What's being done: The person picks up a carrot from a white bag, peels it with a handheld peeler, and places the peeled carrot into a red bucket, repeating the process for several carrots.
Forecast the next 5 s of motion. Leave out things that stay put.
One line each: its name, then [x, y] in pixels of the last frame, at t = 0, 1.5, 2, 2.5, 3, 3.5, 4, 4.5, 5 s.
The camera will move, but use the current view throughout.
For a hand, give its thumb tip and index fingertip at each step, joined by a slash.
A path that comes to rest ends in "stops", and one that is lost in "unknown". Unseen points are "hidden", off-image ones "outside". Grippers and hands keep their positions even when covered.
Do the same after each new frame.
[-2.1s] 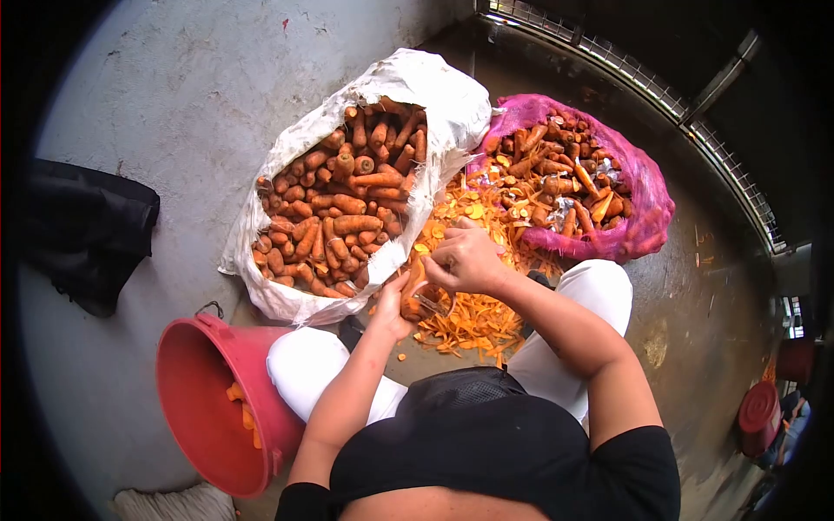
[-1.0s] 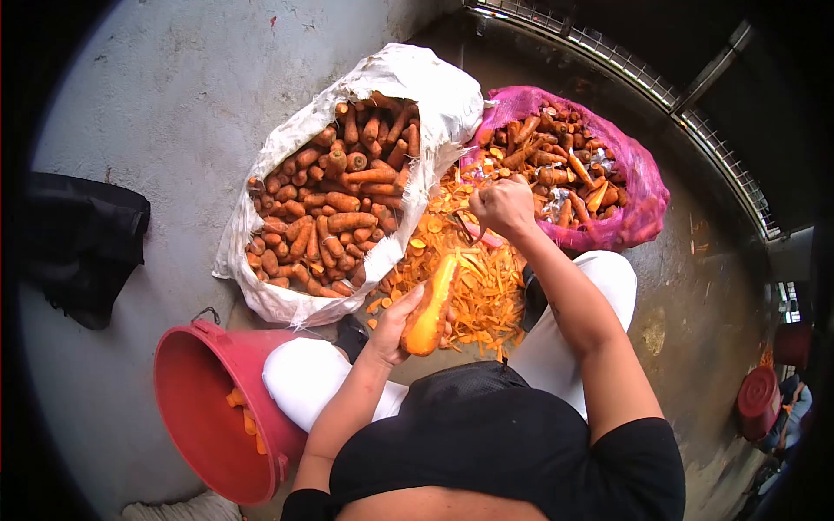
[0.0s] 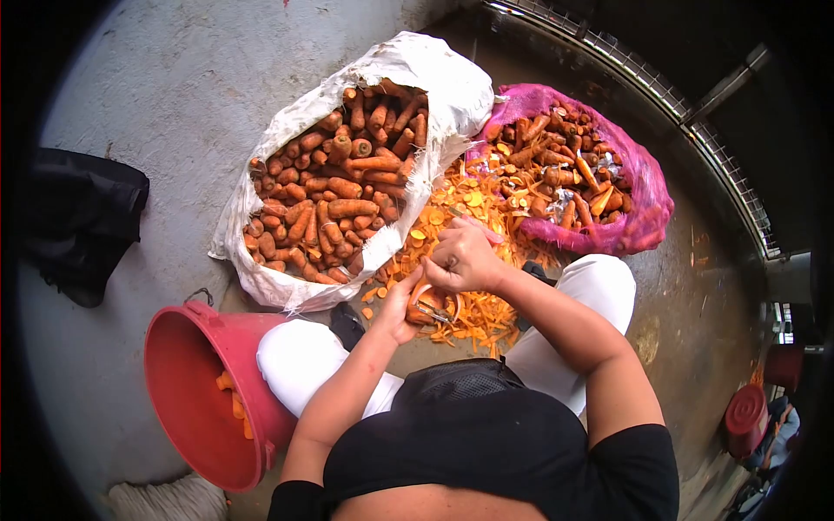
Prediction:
large carrot: [424, 297] [423, 292] [423, 291] [412, 280] [423, 292] [417, 282] [421, 290] [417, 291] [418, 280]
handheld Y-shaped peeler: [435, 302] [431, 299] [468, 225] [429, 296] [434, 271] [451, 236] [426, 300] [437, 266] [441, 257]
right hand: [428, 266]/[449, 272] [425, 261]/[447, 269] [470, 190]/[481, 207] [425, 258]/[449, 267] [435, 237]/[453, 250] [457, 201]/[464, 218] [422, 262]/[441, 269] [436, 223]/[451, 240] [444, 214]/[452, 230]

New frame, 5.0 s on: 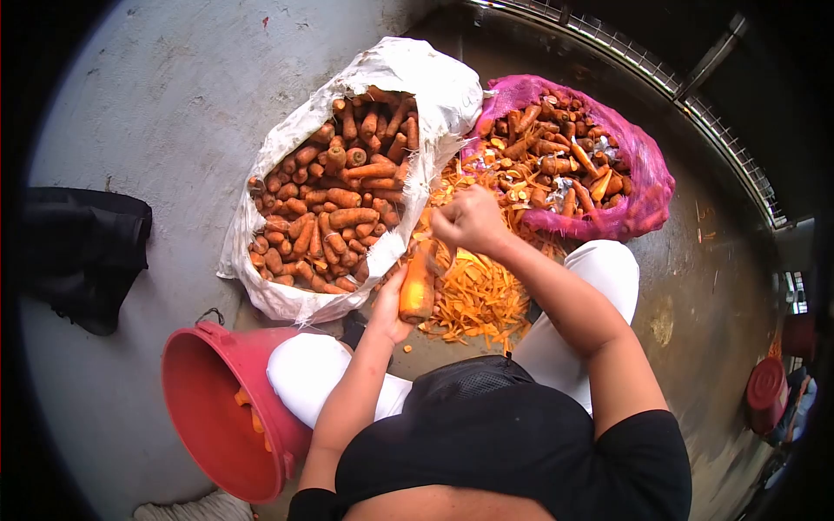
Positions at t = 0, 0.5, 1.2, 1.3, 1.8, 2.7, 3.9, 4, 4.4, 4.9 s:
handheld Y-shaped peeler: [438, 258] [425, 298] [456, 226] [444, 237] [425, 304] [427, 281] [444, 240] [433, 269] [426, 304] [435, 260]
right hand: [436, 216]/[447, 231] [417, 261]/[438, 267] [456, 187]/[465, 206] [445, 201]/[456, 219] [417, 266]/[440, 271] [422, 240]/[440, 250] [446, 201]/[458, 217] [433, 225]/[449, 239] [417, 269]/[443, 273] [435, 220]/[450, 231]

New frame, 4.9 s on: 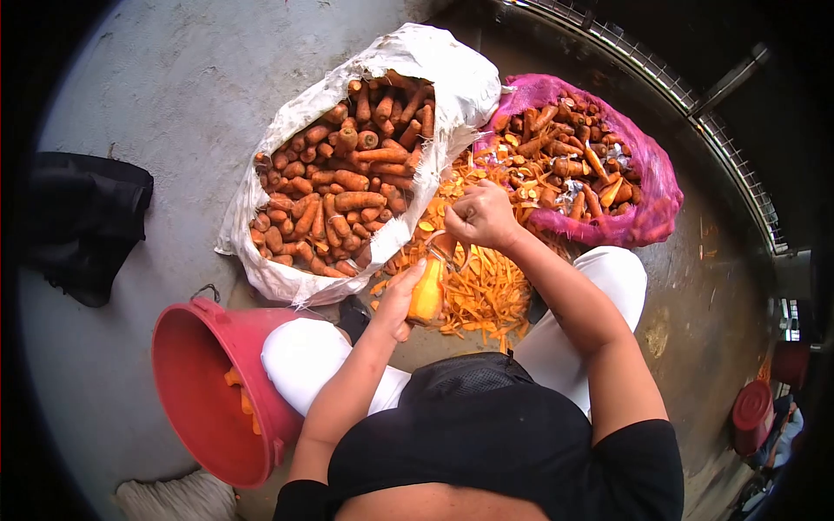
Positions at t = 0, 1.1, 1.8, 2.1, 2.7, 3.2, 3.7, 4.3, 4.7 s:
handheld Y-shaped peeler: [447, 250] [431, 296] [449, 236] [428, 298] [470, 213] [426, 300] [432, 258] [427, 291] [432, 296]
left hand: [421, 261]/[438, 268] [415, 256]/[434, 257] [403, 255]/[434, 257] [409, 252]/[433, 256] [415, 266]/[443, 276] [408, 256]/[430, 259] [411, 259]/[434, 266] [406, 254]/[427, 258] [412, 261]/[435, 265]
right hand: [451, 210]/[464, 222] [425, 254]/[450, 261] [453, 192]/[463, 212] [421, 257]/[446, 265] [470, 178]/[487, 199] [424, 259]/[446, 267] [441, 213]/[455, 228] [425, 246]/[447, 257] [427, 250]/[451, 259]

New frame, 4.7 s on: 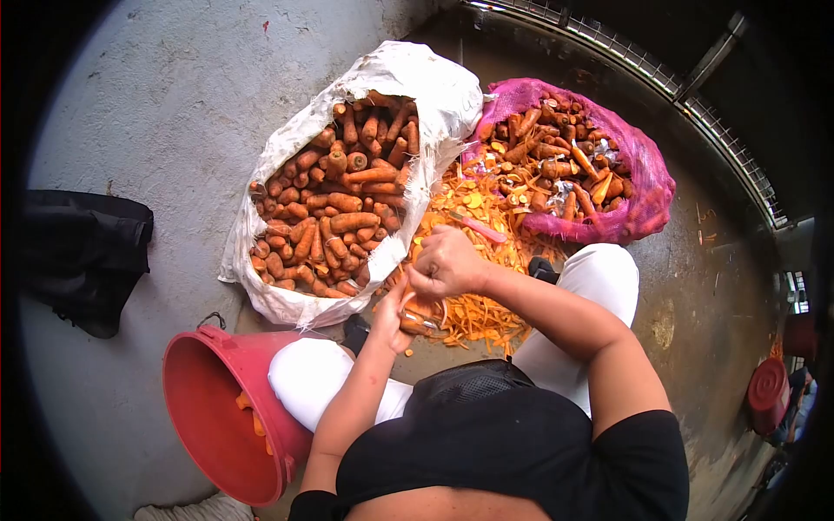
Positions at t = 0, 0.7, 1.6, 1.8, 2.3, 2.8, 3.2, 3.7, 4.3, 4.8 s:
large carrot: [417, 302] [412, 297] [418, 301] [421, 297] [425, 297] [420, 326] [404, 291] [416, 297] stops
handheld Y-shaped peeler: [424, 310] [420, 300] [423, 292] [432, 272] [434, 273] [476, 219] [430, 256] [421, 298] [470, 219] [421, 305]
left hand: [404, 278]/[427, 280] [400, 273]/[420, 277] [402, 275]/[426, 277] [404, 277]/[426, 281] [408, 275]/[431, 283] [407, 300]/[429, 314] [389, 276]/[413, 275] [400, 276]/[420, 275] [402, 284]/[427, 290] [396, 273]/[418, 272]
right hand: [415, 266]/[439, 273] [414, 261]/[433, 271] [418, 256]/[436, 263] [429, 238]/[445, 245] [431, 237]/[447, 244] [473, 196]/[482, 208] [428, 220]/[442, 236] [409, 263]/[428, 266] [467, 183]/[482, 204] [414, 269]/[438, 275]

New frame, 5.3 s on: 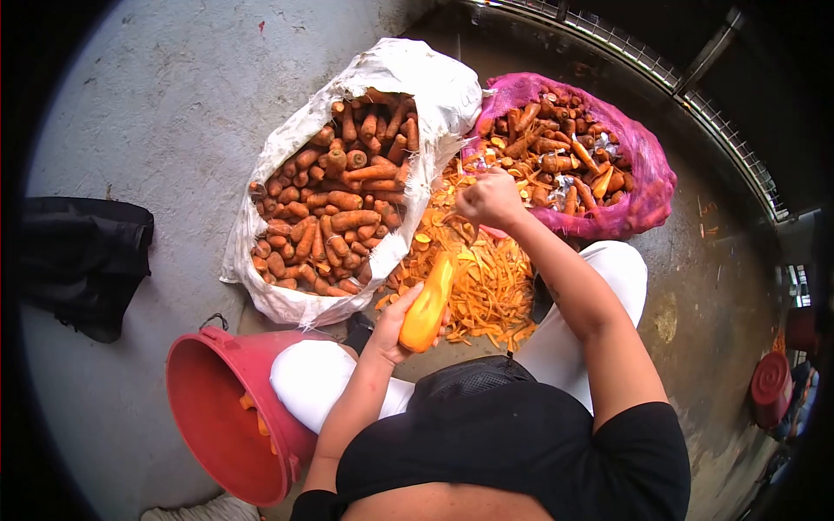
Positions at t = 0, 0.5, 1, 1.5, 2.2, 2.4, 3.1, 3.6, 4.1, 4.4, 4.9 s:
large carrot: [427, 303] [416, 292] [425, 295] [419, 301] [418, 292] [419, 299] [423, 299] [420, 301] [418, 296] [420, 295] [411, 269]
handheld Y-shaped peeler: [461, 231] [425, 299] [465, 222] [425, 308] [429, 279] [425, 311] [474, 218] [428, 307] [470, 219] [459, 205] [450, 230]
left hand: [412, 281]/[441, 291] [400, 269]/[425, 270] [411, 278]/[439, 281] [406, 278]/[426, 280] [401, 274]/[425, 274] [408, 275]/[429, 279] [411, 282]/[441, 285] [408, 274]/[432, 275] [406, 283]/[435, 280] [417, 286]/[422, 271] [425, 276]/[407, 262]
right hand: [456, 195]/[474, 209] [418, 260]/[441, 266] [461, 192]/[477, 209] [416, 270]/[437, 276] [430, 238]/[448, 250] [418, 276]/[440, 280] [475, 186]/[486, 205] [420, 269]/[442, 275] [478, 184]/[492, 203] [466, 181]/[476, 207] [447, 194]/[462, 221]

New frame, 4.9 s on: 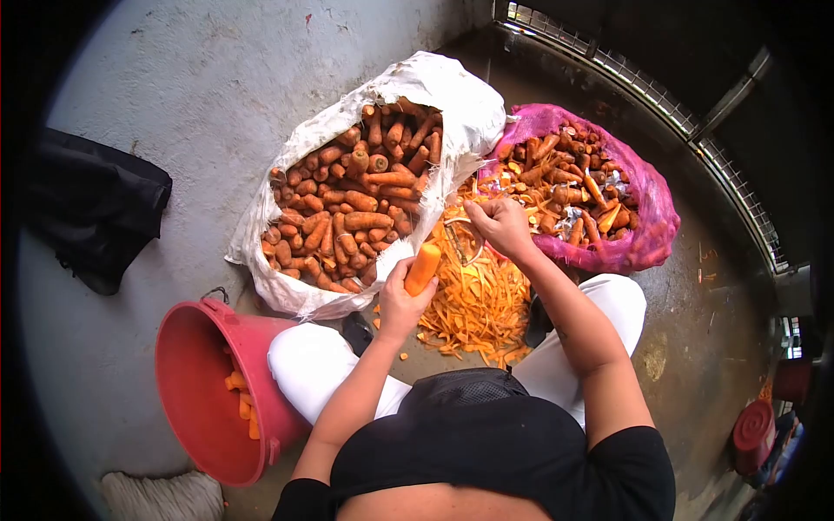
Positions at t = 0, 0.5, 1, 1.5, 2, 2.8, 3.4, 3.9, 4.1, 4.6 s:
large carrot: [422, 270] [413, 276] [411, 260] [412, 243] [400, 255] [435, 289] [441, 287] [425, 280] [428, 284] [433, 288]
handheld Y-shaped peeler: [464, 238] [464, 239] [469, 228] [442, 225] [426, 240] [437, 279] [447, 257] [442, 258] [434, 278] [440, 275]
left hand: [435, 279]/[420, 263] [394, 256]/[414, 259] [403, 254]/[400, 247] [403, 242]/[396, 235] [379, 238]/[405, 242] [423, 261]/[442, 267] [432, 266]/[452, 279] [413, 255]/[434, 264] [416, 255]/[435, 261] [425, 262]/[442, 269]
right hand: [467, 204]/[476, 232] [466, 208]/[477, 237] [470, 202]/[464, 236] [444, 240]/[435, 228] [437, 230]/[431, 239] [431, 251]/[445, 258] [451, 228]/[467, 238] [441, 228]/[454, 240] [428, 248]/[448, 256] [437, 244]/[455, 252]

